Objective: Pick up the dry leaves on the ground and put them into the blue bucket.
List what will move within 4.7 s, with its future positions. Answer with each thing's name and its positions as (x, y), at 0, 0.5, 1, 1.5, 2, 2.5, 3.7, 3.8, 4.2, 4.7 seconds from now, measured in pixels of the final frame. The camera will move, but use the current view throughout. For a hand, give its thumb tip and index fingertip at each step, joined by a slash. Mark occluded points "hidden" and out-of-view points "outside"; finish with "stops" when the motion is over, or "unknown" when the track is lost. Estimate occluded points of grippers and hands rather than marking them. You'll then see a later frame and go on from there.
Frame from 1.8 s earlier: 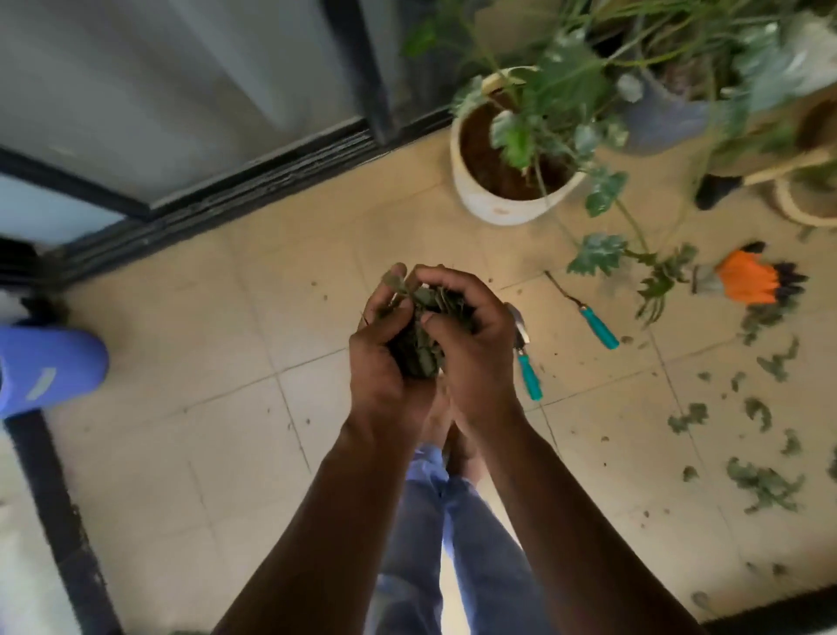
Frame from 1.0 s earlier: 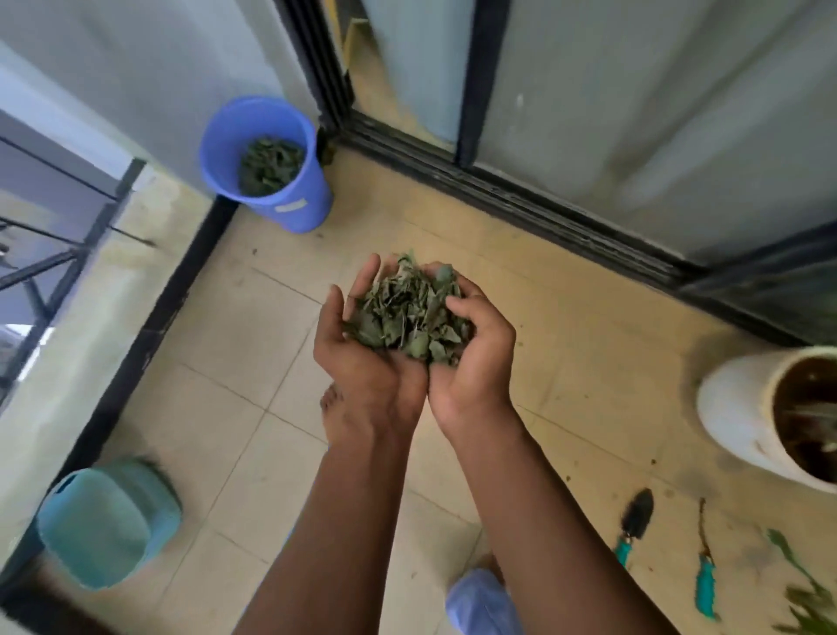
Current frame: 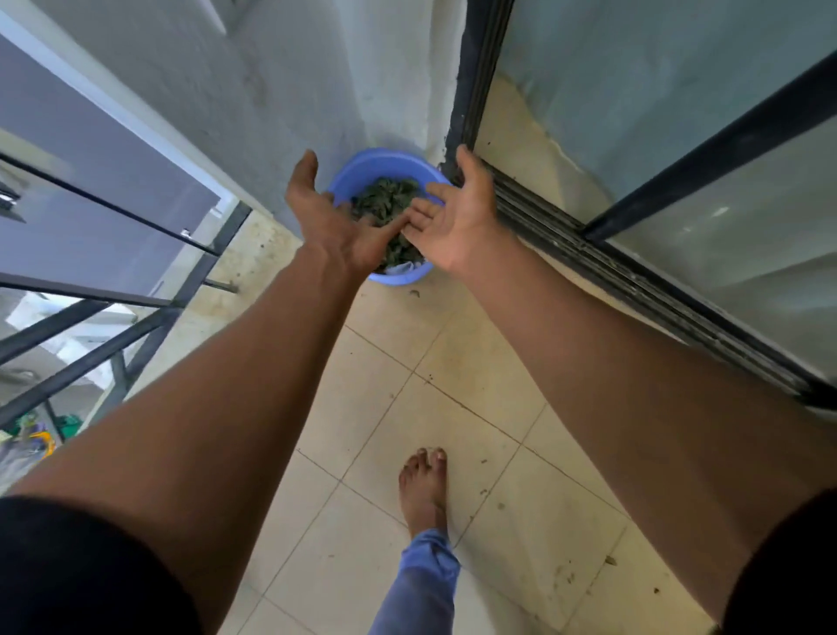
left hand: (428, 424)/(432, 427) (520, 433)/(532, 439) outside outside outside outside outside outside outside outside
right hand: (446, 147)/(417, 185) (572, 449)/(567, 446) outside outside outside outside outside outside outside outside

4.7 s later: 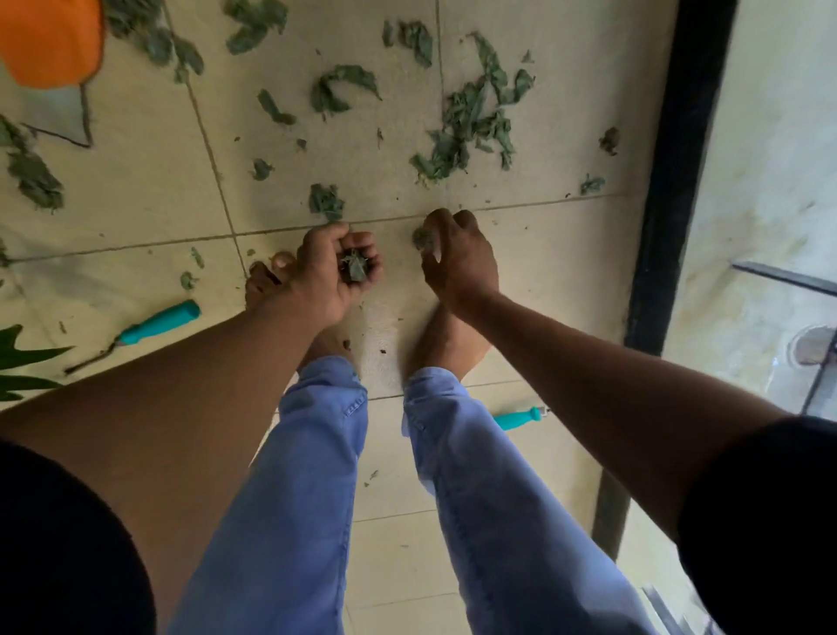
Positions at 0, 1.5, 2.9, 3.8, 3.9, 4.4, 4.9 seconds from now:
bunch of dry green leaves: (353, 266) (244, 299) (376, 192) (401, 195) (397, 199) (354, 222) (352, 228)
left hand: (348, 232)/(372, 244) (279, 262)/(287, 269) (367, 179)/(390, 181) (386, 190)/(412, 188) (381, 195)/(407, 196) (349, 212)/(373, 215) (350, 217)/(375, 222)
right hand: (431, 257)/(432, 229) (357, 230)/(337, 234) (447, 179)/(431, 176) (466, 162)/(463, 126) (469, 159)/(455, 149) (418, 205)/(381, 146) (456, 192)/(436, 197)

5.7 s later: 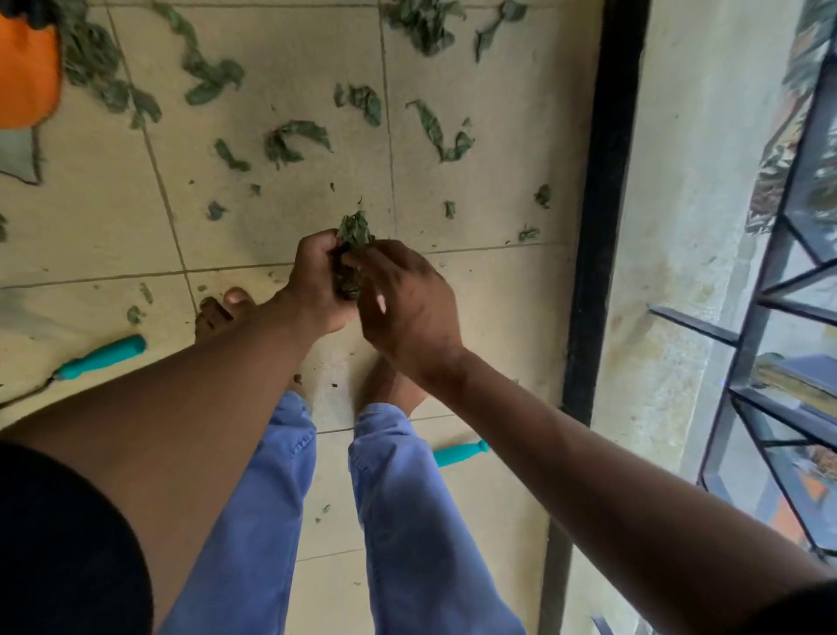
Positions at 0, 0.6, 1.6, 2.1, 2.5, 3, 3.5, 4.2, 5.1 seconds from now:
bunch of dry green leaves: (351, 251) (374, 244) (398, 251) (364, 228) (327, 201) (302, 145) (324, 183) (275, 156) (238, 202)
left hand: (346, 239)/(366, 243) (370, 227)/(391, 231) (396, 231)/(417, 240) (363, 210)/(392, 212) (322, 177)/(353, 178) (299, 114)/(330, 121) (321, 160)/(340, 159) (290, 132)/(296, 115) (231, 186)/(242, 178)
right hand: (368, 290)/(350, 258) (459, 221)/(452, 211) (535, 204)/(525, 191) (388, 245)/(381, 236) (371, 245)/(354, 209) (458, 162)/(465, 114) (433, 131)/(412, 105) (293, 147)/(268, 136) (337, 113)/(317, 115)

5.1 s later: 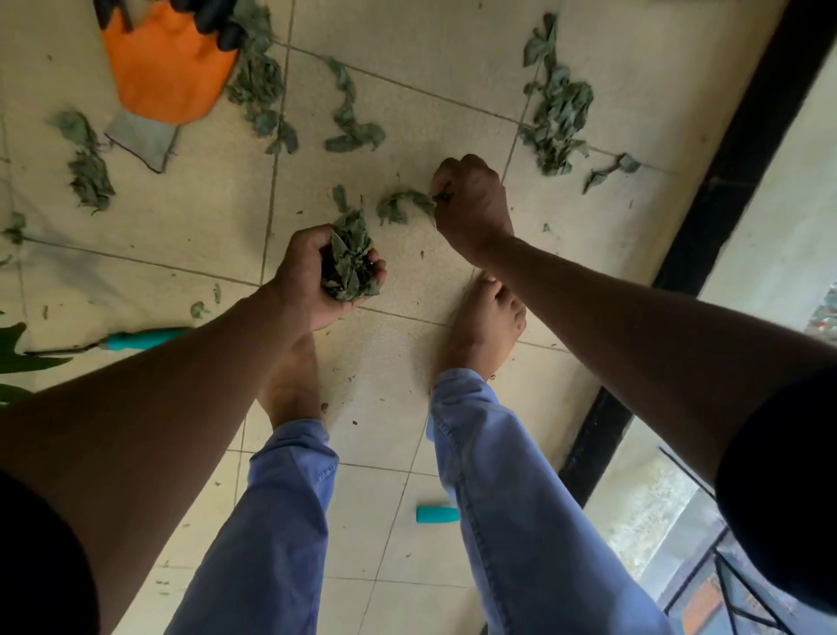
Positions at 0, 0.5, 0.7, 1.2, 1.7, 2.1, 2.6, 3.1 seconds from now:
bunch of dry green leaves: (349, 259) (314, 268) (306, 287) (249, 285) (203, 297) (219, 288) (214, 293) (213, 249)
left hand: (346, 241)/(364, 243) (311, 251)/(326, 252) (303, 268)/(316, 270) (257, 270)/(262, 281) (198, 274)/(209, 275) (212, 269)/(225, 272) (205, 276)/(220, 278) (220, 226)/(216, 235)
right hand: (456, 204)/(438, 199) (425, 214)/(416, 195) (412, 235)/(401, 228) (261, 313)/(258, 320) (257, 281)/(244, 276) (308, 241)/(319, 197) (290, 249)/(266, 246) (229, 266)/(215, 260)

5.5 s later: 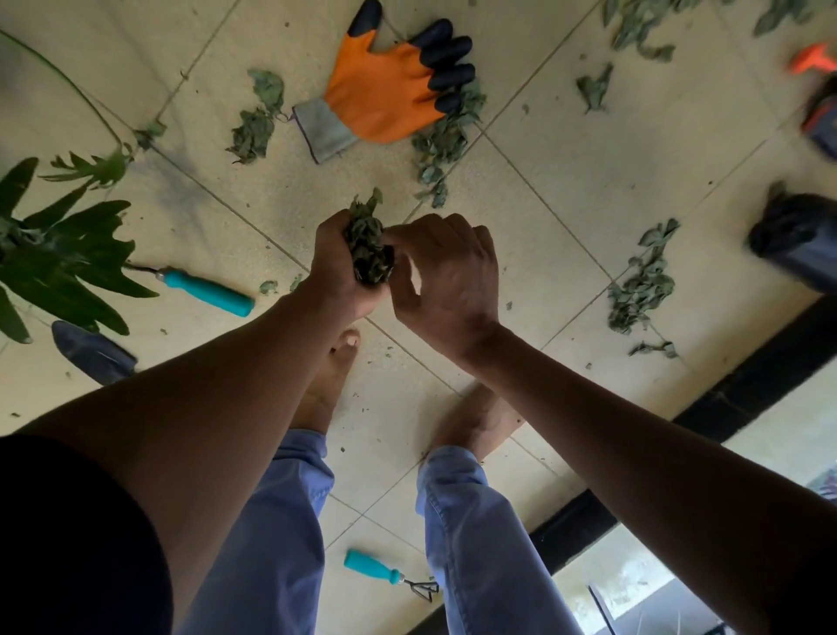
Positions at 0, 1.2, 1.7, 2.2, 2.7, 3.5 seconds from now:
bunch of dry green leaves: (368, 244) (370, 298) (251, 320) (228, 284) (207, 283) (223, 312)
left hand: (363, 220)/(375, 232) (372, 264)/(382, 283) (235, 262)/(255, 290) (215, 250)/(229, 261) (192, 251)/(195, 258) (205, 285)/(215, 292)
right hand: (411, 256)/(397, 237) (402, 324)/(386, 304) (274, 357)/(226, 288) (252, 156)/(250, 91) (265, 160)/(244, 160) (262, 204)/(248, 203)

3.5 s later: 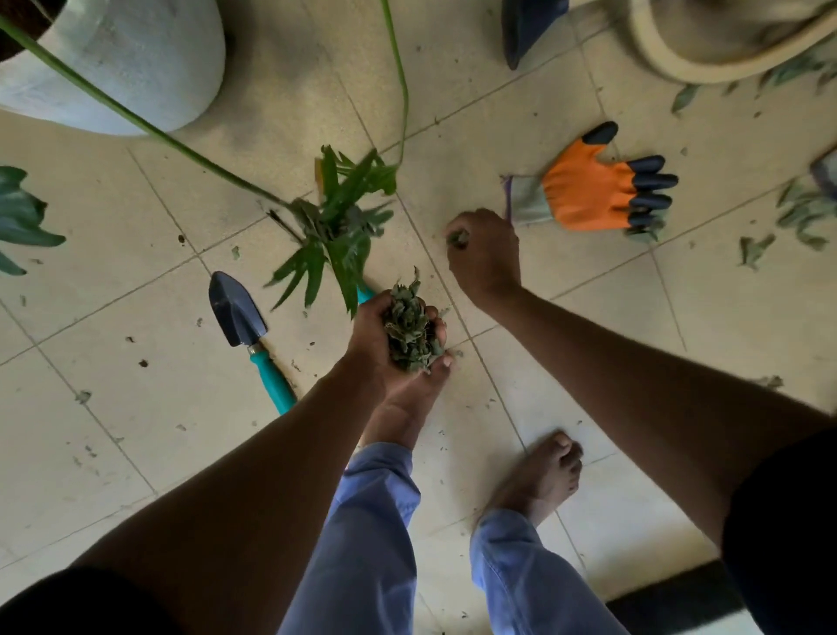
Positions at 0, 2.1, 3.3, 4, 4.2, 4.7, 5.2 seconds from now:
bunch of dry green leaves: (411, 329) (462, 388) (383, 373) (444, 355) (478, 345) (595, 395) (624, 419)
left hand: (398, 298)/(419, 311) (458, 362)/(477, 377) (388, 341)/(397, 364) (447, 331)/(462, 354) (487, 330)/(477, 349) (611, 366)/(625, 396) (638, 399)/(643, 414)
right hand: (459, 245)/(447, 239) (517, 439)/(498, 432) (436, 326)/(425, 309) (471, 388)/(463, 386) (495, 392)/(487, 382) (672, 454)/(679, 415) (703, 472)/(715, 424)

